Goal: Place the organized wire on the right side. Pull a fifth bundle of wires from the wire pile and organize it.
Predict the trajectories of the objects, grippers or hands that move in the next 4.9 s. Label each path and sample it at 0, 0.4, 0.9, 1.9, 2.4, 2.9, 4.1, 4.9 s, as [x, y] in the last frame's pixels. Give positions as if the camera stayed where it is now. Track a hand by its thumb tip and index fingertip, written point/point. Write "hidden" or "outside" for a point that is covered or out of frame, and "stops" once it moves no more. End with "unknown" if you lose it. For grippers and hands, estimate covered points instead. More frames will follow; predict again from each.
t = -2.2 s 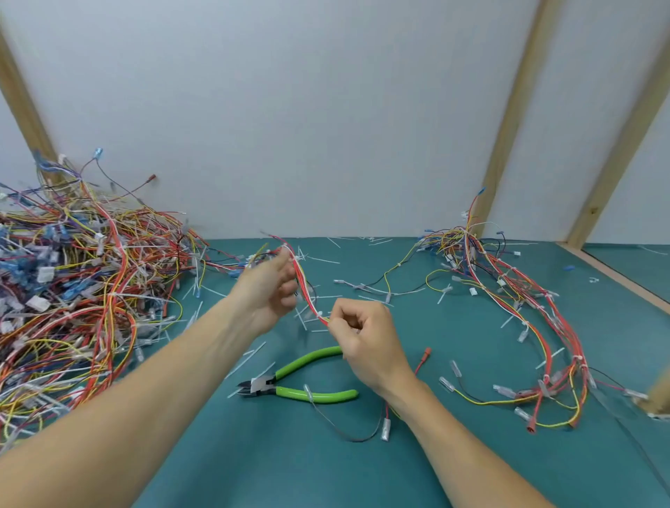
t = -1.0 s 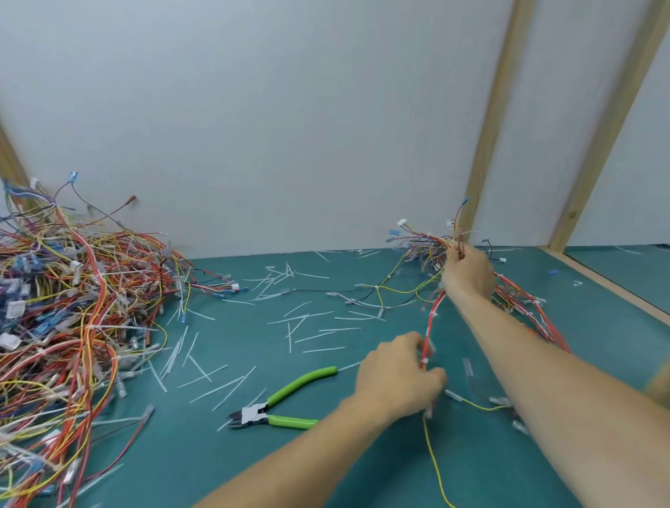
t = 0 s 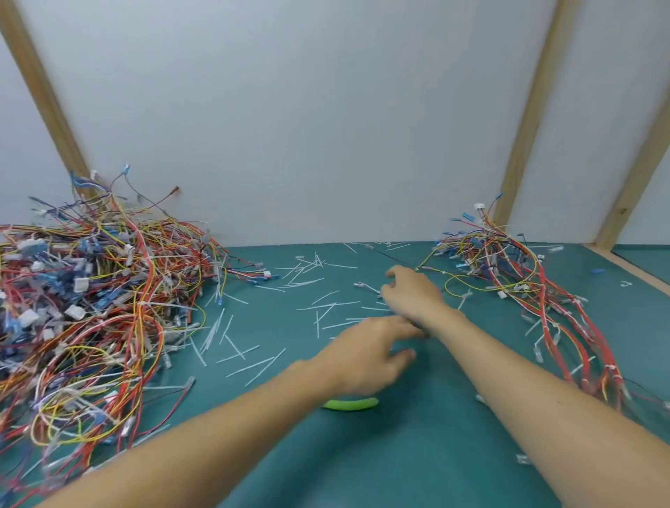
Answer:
red and yellow wire harness: [147, 257] [147, 257] [147, 257] [158, 292] [165, 281] [170, 292] [230, 319] [250, 312]
left hand: [409, 349]/[428, 334] [206, 310]/[213, 309] [151, 283]/[110, 288] [106, 264]/[122, 272] [140, 275]/[137, 291] [125, 228]/[148, 246] [100, 202]/[104, 228] [131, 172]/[128, 184]
right hand: [389, 286]/[389, 274] [340, 300]/[343, 315] [343, 301]/[348, 323] [154, 300]/[175, 285] [158, 219]/[150, 234] [153, 307]/[158, 319] [145, 253]/[149, 277] [226, 182]/[219, 197]

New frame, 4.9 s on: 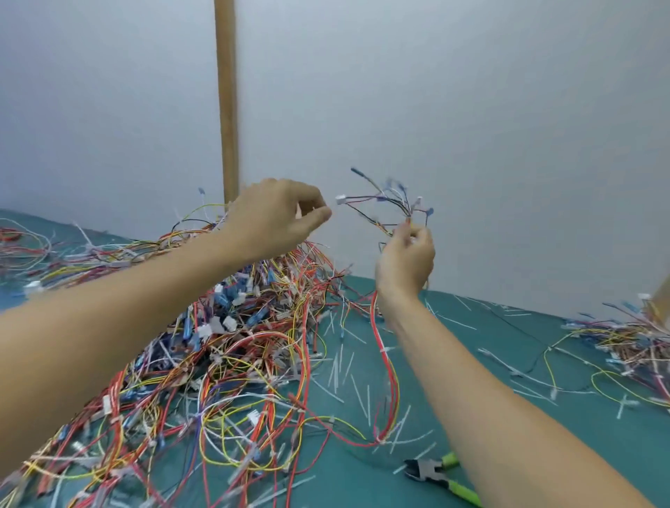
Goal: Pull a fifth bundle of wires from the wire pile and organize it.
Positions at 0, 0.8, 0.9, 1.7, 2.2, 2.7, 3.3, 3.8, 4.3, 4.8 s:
red and yellow wire harness: [387, 361] [480, 236] [517, 228] [515, 385] [496, 386] [498, 402] [475, 415] [472, 426] [480, 420] [482, 431]
left hand: [332, 207]/[323, 216] [450, 198]/[464, 207] [490, 196]/[504, 200] [306, 396]/[287, 389] [426, 418]/[412, 381] [408, 338]/[409, 342] [470, 375]/[487, 366] [476, 377]/[477, 381] [467, 380]/[470, 392] [477, 385]/[480, 406]
right hand: [399, 226]/[387, 239] [564, 291]/[557, 304] [553, 315]/[553, 318] [635, 336]/[625, 339] [596, 336]/[592, 337] [560, 326]/[556, 326] [491, 396]/[486, 398] [477, 414]/[466, 403] [519, 399]/[516, 379] [515, 394]/[498, 376]

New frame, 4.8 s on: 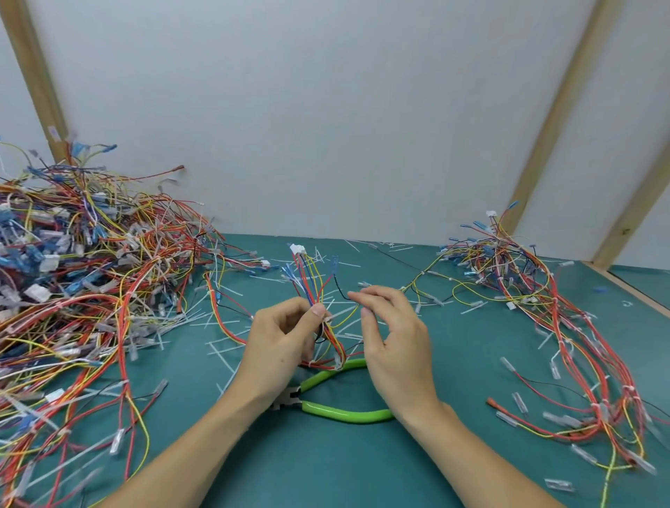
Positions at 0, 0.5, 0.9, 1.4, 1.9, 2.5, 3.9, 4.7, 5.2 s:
red and yellow wire harness: [335, 348] [328, 350] [326, 350] [330, 357] [336, 335] [347, 329] [330, 305] [350, 312] [329, 295]
left hand: [322, 303]/[327, 324] [306, 299]/[321, 307] [308, 299]/[315, 312] [301, 308]/[315, 289] [297, 291]/[311, 292] [334, 315]/[336, 327] [327, 316]/[340, 301] [328, 323]/[334, 321] [306, 303]/[311, 303]
right hand: [365, 307]/[349, 294] [374, 306]/[377, 303] [367, 307]/[358, 310] [345, 314]/[348, 325] [377, 293]/[370, 298] [371, 294]/[362, 298] [329, 322]/[318, 321] [370, 297]/[367, 303] [365, 301]/[354, 306]

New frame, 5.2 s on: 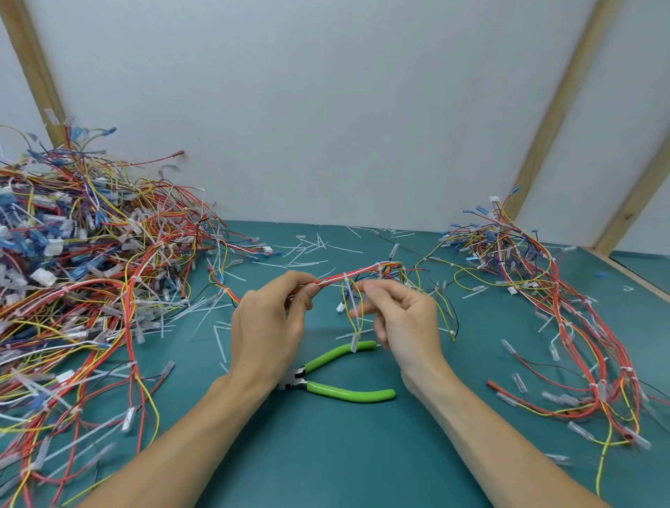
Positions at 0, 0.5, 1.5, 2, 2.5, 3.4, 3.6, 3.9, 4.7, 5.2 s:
red and yellow wire harness: [333, 279] [330, 275] [362, 288] [364, 288] [381, 271] [404, 272] [416, 271] [427, 271] [404, 284] [364, 273]
left hand: [310, 287]/[315, 287] [306, 284]/[314, 289] [330, 303]/[332, 309] [326, 294]/[335, 308] [303, 296]/[318, 295] [322, 285]/[331, 288] [321, 305]/[331, 293] [312, 298]/[328, 297] [332, 288]/[332, 273] [283, 259]/[287, 268]
right hand: [368, 285]/[357, 290] [362, 291]/[352, 302] [391, 271]/[384, 277] [348, 293]/[341, 297] [397, 268]/[393, 273] [385, 273]/[379, 272] [401, 268]/[394, 272] [412, 269]/[403, 279] [364, 281]/[356, 280] [317, 382]/[321, 337]

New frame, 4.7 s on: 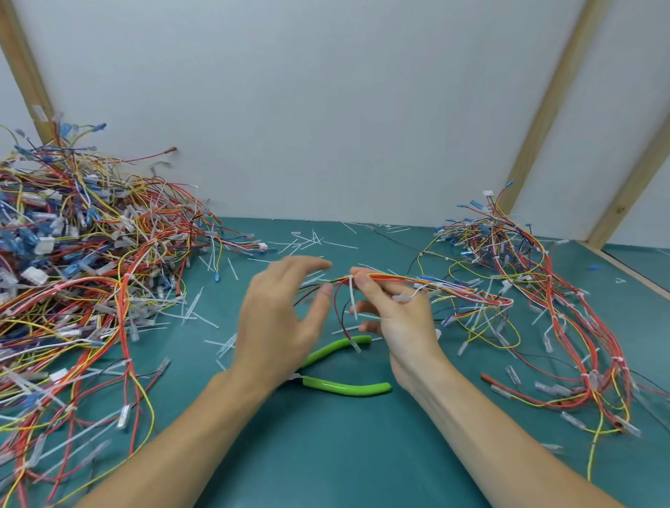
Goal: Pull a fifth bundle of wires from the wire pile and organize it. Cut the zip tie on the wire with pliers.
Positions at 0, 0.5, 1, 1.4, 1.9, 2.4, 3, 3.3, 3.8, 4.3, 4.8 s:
red and yellow wire harness: [398, 279] [358, 268] [343, 266] [349, 279] [337, 310] [372, 347] [462, 347] [467, 352] [383, 347] [357, 332] [339, 324]
green-handled cutting pliers: [321, 371] [314, 369] [323, 341] [489, 212] [349, 276] [424, 280] [325, 305] [353, 285] [406, 267] [382, 259] [340, 290]
left hand: [327, 283]/[326, 268] [277, 255]/[281, 264] [267, 251]/[273, 263] [278, 256]/[284, 262] [320, 288]/[319, 296] [294, 306]/[303, 306] [325, 314]/[329, 319] [321, 290]/[326, 287] [347, 291]/[354, 300] [309, 284]/[306, 288] [291, 273]/[288, 279]
right hand: [358, 275]/[350, 274] [313, 377]/[317, 332] [336, 356]/[338, 348] [472, 233]/[448, 204] [332, 317]/[338, 310] [421, 301]/[431, 291] [306, 322]/[327, 304] [336, 296]/[348, 294] [362, 274]/[373, 274] [360, 263]/[366, 276] [330, 299]/[342, 288]

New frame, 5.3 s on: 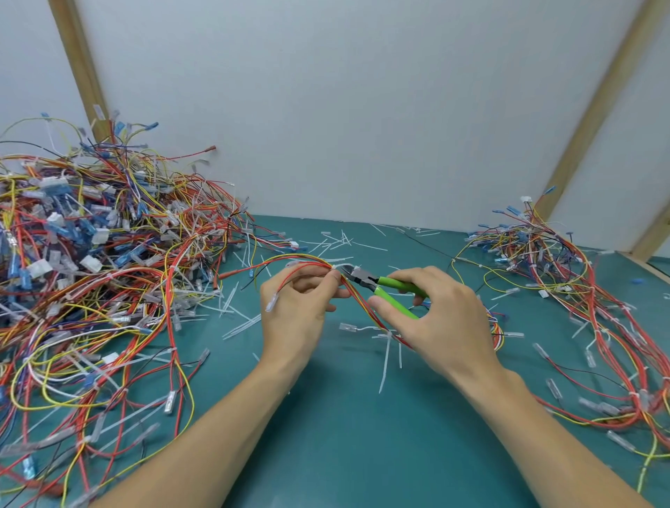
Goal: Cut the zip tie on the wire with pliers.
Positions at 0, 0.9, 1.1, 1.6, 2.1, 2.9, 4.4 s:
red and yellow wire harness: [381, 326] [389, 322] [386, 320] [380, 325] [381, 329] [378, 332] [349, 314]
green-handled cutting pliers: [384, 289] [383, 287] [380, 297] [373, 301] [374, 292] [379, 298] [381, 304]
left hand: [335, 271]/[332, 277] [346, 264]/[337, 270] [346, 266]/[336, 269] [340, 272]/[331, 276] [335, 273]/[328, 277] [336, 276]/[330, 280] [294, 268]/[296, 274]
right hand: [374, 298]/[387, 284] [378, 289]/[378, 287] [379, 289]/[371, 312] [376, 286]/[382, 328] [382, 286]/[378, 312] [375, 294]/[384, 312] [373, 330]/[376, 315]

